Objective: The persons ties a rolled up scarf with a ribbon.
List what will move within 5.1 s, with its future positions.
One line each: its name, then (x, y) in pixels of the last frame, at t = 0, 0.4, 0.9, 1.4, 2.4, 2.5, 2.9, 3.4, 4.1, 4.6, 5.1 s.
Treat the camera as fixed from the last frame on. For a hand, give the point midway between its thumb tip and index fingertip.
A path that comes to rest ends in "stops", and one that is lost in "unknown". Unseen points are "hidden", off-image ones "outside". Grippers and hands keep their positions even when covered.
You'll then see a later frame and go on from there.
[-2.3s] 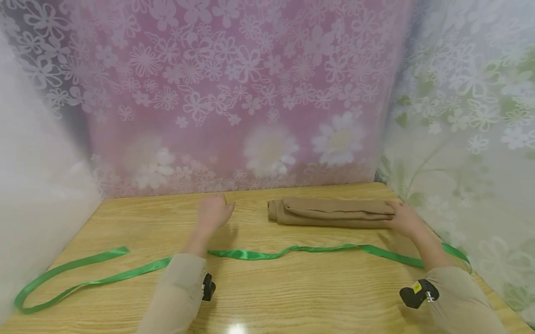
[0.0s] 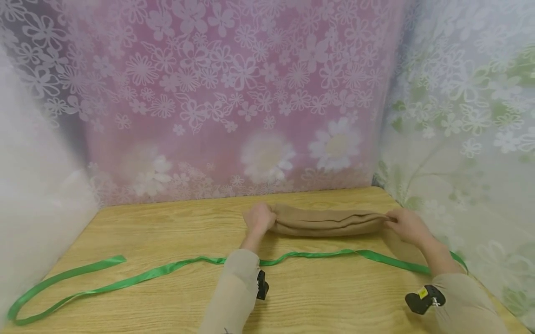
rolled tan scarf: (329, 223) (317, 222) (301, 222) (287, 223) (267, 238) (266, 240) (261, 246) (257, 249) (254, 253) (254, 255) (254, 257)
left hand: (275, 217) (268, 210) (250, 203) (237, 204) (233, 201) (234, 201) (237, 201) (248, 199) (251, 197) (253, 203) (249, 214)
right hand: (389, 223) (376, 214) (357, 211) (344, 210) (308, 240) (305, 245) (289, 266) (274, 286) (247, 310) (241, 321) (250, 325)

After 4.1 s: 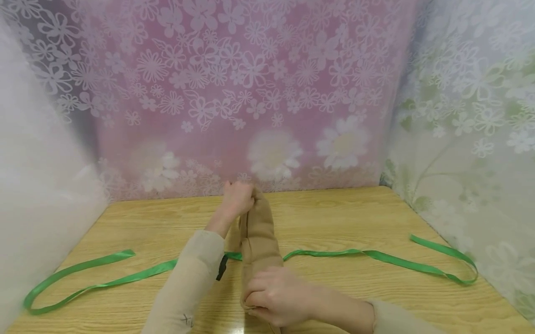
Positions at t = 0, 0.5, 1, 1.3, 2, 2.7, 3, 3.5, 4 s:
left hand: (258, 195) (261, 201) (256, 212) (255, 216) (258, 212) (237, 218) (227, 226) (216, 247) (204, 257)
right hand: (255, 308) (249, 318) (257, 323) (263, 326) outside (294, 288) (302, 262) (315, 249) (335, 255)

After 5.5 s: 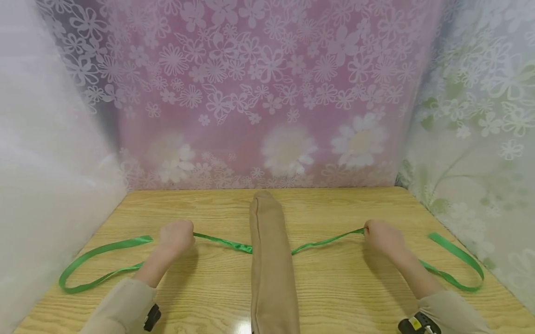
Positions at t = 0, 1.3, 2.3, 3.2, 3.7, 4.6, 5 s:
green satin ribbon: (247, 249) (247, 245) (248, 243) (250, 239) (251, 238) (271, 206) (272, 207)
left hand: (192, 238) (206, 204) (242, 187) (266, 189) (278, 192) (280, 190) (283, 192)
right hand: (371, 233) (358, 199) (310, 188) (285, 202) (278, 201) stops

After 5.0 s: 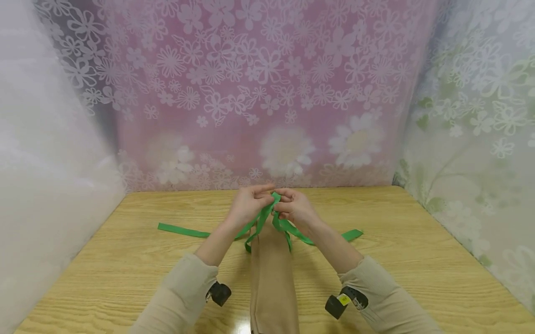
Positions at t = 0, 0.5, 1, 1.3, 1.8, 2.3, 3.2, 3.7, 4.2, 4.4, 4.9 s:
green satin ribbon: (270, 207) (270, 206) (273, 211) (276, 220) (273, 226) (270, 229) (271, 231) (270, 232) stops
left hand: (281, 192) (279, 194) (277, 196) (267, 197) (242, 204) (226, 216) (199, 226) (186, 224) (172, 227) (165, 228) (144, 234)
right hand: (279, 199) (278, 199) (288, 197) (296, 199) (314, 201) (332, 206) (362, 211) (378, 212) (395, 214) (402, 215) (423, 220)

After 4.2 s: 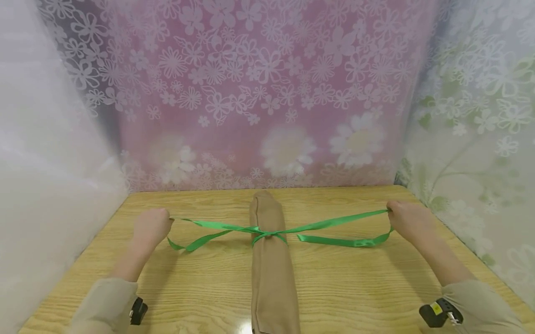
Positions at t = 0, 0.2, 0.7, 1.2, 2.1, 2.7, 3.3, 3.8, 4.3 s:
left hand: (174, 226) (167, 228) (146, 233) (141, 237) (153, 243) (182, 233) (234, 239) (235, 247) (231, 235)
right hand: (397, 213) (403, 215) (425, 220) (431, 225) (413, 235) (389, 230) (333, 236) (322, 249) (323, 230)

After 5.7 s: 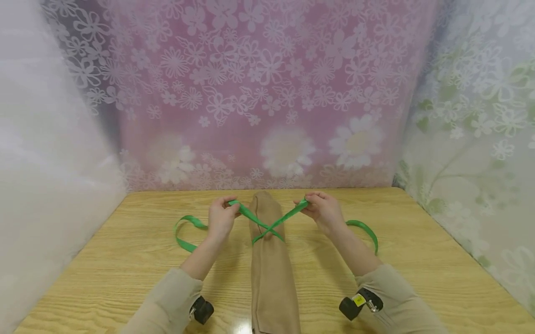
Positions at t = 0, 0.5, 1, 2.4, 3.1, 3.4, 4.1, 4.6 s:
left hand: (244, 201) (255, 202) (267, 207) (282, 196) (279, 198) (278, 200) (280, 205) (280, 210)
right hand: (310, 196) (299, 204) (288, 211) (281, 202) (280, 203) (278, 208) (284, 215) (285, 215)

